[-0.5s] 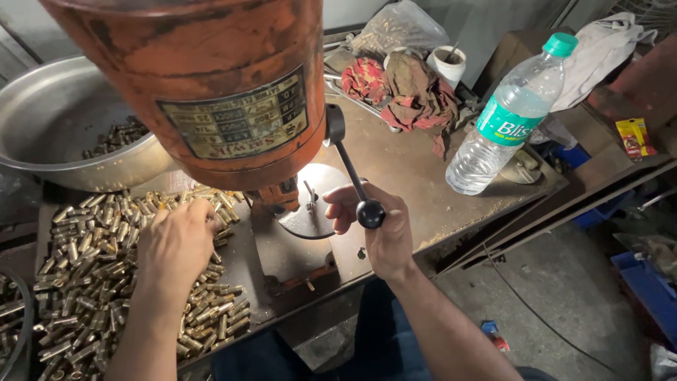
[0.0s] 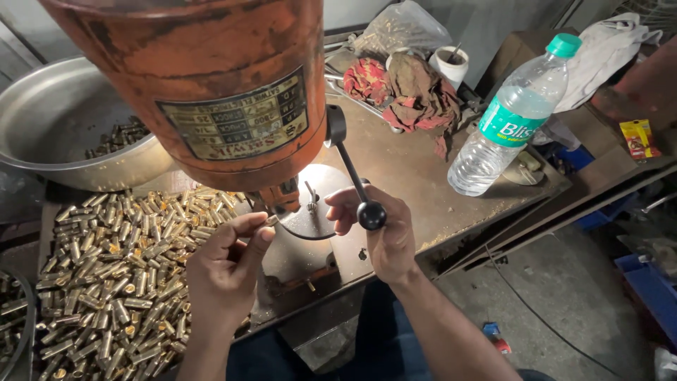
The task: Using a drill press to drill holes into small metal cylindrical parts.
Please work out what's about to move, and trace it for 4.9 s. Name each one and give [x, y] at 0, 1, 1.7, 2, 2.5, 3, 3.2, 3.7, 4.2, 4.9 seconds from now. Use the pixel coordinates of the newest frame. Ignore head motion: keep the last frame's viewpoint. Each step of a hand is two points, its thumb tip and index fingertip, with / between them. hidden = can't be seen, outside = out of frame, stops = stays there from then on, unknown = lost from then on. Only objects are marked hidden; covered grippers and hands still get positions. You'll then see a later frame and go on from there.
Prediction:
small brass cylindrical part: hidden hidden hidden hidden hidden hidden hidden [258, 224] [277, 217] [277, 219]
left hand: [269, 232]/[262, 217] [281, 227]/[268, 217] [282, 227]/[271, 217] [269, 234]/[258, 220] [225, 241]/[222, 232] [217, 242]/[224, 239] [214, 239]/[219, 238] [252, 229]/[250, 224] [276, 225]/[267, 215] [275, 226]/[267, 216]
right hand: [408, 235]/[335, 200] [354, 210]/[334, 192] [387, 225]/[331, 195] [401, 230]/[326, 199] [396, 226]/[326, 199] [397, 227]/[326, 200] [397, 225]/[326, 199] [398, 228]/[325, 201] [395, 225]/[326, 201] [355, 211]/[332, 200]

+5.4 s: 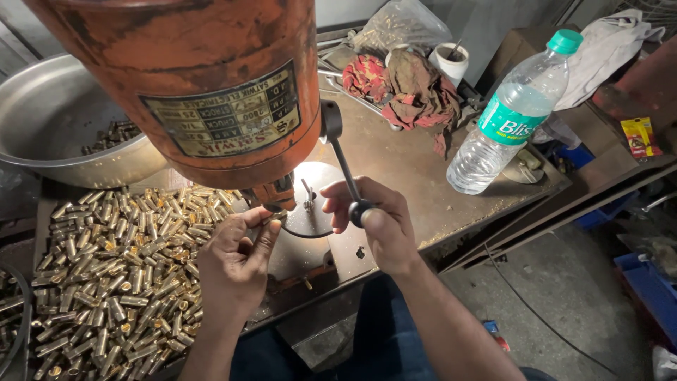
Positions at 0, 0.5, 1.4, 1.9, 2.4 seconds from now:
small brass cylindrical part: hidden hidden [226, 213] [270, 217] [277, 214]
left hand: [275, 222]/[267, 212] [212, 206]/[210, 204] [218, 229]/[227, 220] [266, 226]/[256, 207] [274, 222]/[266, 212]
right hand: [366, 211]/[328, 194] [397, 221]/[326, 192] [405, 226]/[326, 195] [407, 227]/[327, 195] [370, 213]/[329, 192]

